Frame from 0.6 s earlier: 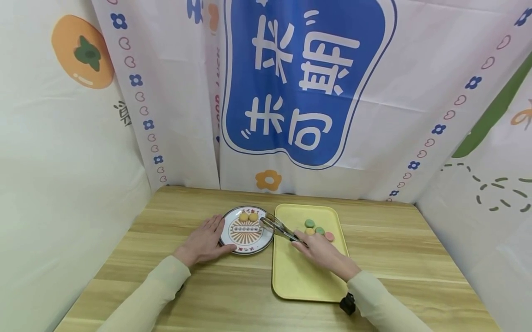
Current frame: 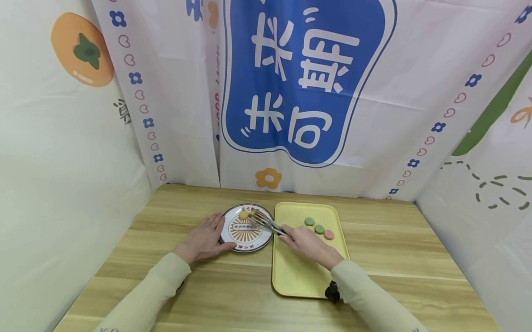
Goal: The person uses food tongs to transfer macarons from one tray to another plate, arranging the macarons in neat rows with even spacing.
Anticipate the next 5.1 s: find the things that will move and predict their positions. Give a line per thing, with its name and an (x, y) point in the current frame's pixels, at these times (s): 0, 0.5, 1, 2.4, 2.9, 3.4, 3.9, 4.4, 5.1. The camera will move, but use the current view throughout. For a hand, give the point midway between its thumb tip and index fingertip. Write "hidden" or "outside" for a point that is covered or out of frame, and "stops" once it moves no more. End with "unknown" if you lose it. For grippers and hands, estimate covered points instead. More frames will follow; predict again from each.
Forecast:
metal food tongs: (271, 226) (264, 227) (261, 227) (268, 227) (277, 230) (291, 233) (301, 234) (310, 239) (325, 241)
yellow macaron: (254, 218) (245, 220) (242, 221) stops
right hand: (274, 238) (266, 238) (263, 238) (270, 236) (282, 243) (294, 245) (302, 243) (311, 249) (325, 249)

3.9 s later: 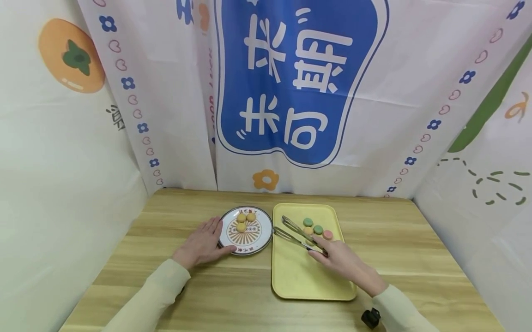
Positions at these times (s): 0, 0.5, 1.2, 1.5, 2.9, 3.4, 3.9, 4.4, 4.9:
metal food tongs: (300, 236) (309, 240) (324, 242) (328, 244) (332, 249) (332, 249) (327, 245) (317, 241) (307, 235)
yellow macaron: (312, 240) (312, 240) (312, 240) (312, 240) (316, 238) (315, 238) (310, 235) (301, 231) (290, 225)
right hand: (301, 245) (310, 251) (325, 250) (328, 255) (333, 261) (335, 263) (329, 255) (320, 252) (310, 247)

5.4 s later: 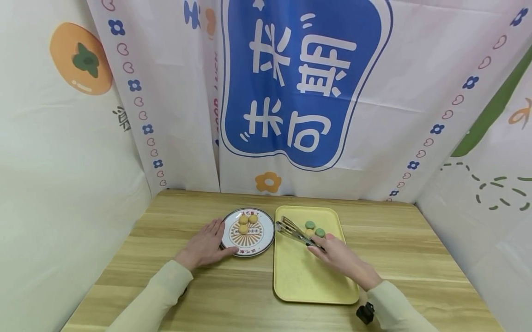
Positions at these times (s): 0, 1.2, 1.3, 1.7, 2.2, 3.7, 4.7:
metal food tongs: (298, 235) (275, 232) (274, 232) (272, 231) (271, 231) (282, 229) (302, 229)
yellow macaron: (282, 225) (258, 227) stops
right hand: (301, 245) (280, 245) (279, 244) (277, 244) (275, 244) (283, 238) (303, 237)

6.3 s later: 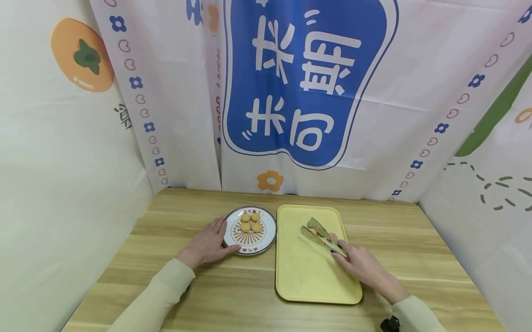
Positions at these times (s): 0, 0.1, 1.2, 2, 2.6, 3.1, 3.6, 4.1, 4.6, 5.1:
metal food tongs: (326, 239) (326, 239) (326, 243) (324, 243) (322, 243) (313, 240) (292, 236) (279, 237) (271, 236) (266, 238)
yellow macaron: (313, 231) (313, 231) (313, 231) (310, 233) (308, 233) (299, 231) (278, 227) (265, 228) (257, 228) (251, 230)
right hand: (326, 246) (326, 248) (327, 255) (324, 254) (324, 257) (316, 255) (298, 251) (285, 250) (278, 249) (269, 249)

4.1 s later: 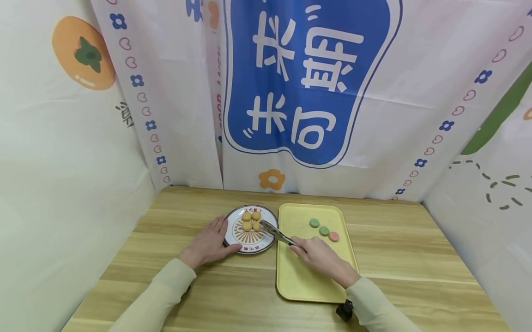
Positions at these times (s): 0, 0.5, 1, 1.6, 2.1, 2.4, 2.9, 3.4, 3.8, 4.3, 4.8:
metal food tongs: (280, 235) (272, 234) (266, 236) (263, 234) (263, 235) (265, 233) (265, 236) (272, 230) (284, 227) (298, 226) (311, 228)
yellow macaron: (266, 227) (258, 227) (251, 229) (249, 228) (248, 229) (246, 236) stops
right hand: (286, 249) (278, 248) (270, 247) (269, 247) (268, 247) (270, 245) (269, 248) (277, 243) (288, 237) (301, 233) (312, 238)

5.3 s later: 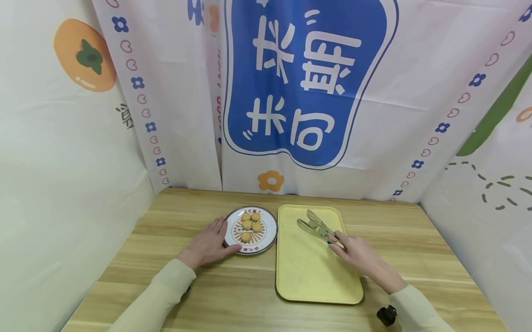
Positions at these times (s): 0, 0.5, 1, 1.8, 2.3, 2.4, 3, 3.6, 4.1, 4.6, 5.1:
metal food tongs: (322, 231) (336, 237) (346, 242) (347, 245) (349, 245) (348, 244) (337, 239) (318, 233) (300, 233) (295, 235) (284, 239)
pink macaron: (333, 237) (333, 237) (333, 237) (333, 237) (334, 234) (334, 233) (322, 228) (301, 222) (283, 224) (277, 226) (267, 230)
right hand: (323, 243) (336, 245) (346, 251) (349, 255) (350, 259) (349, 258) (340, 254) (319, 241) (303, 247) (299, 249) (289, 252)

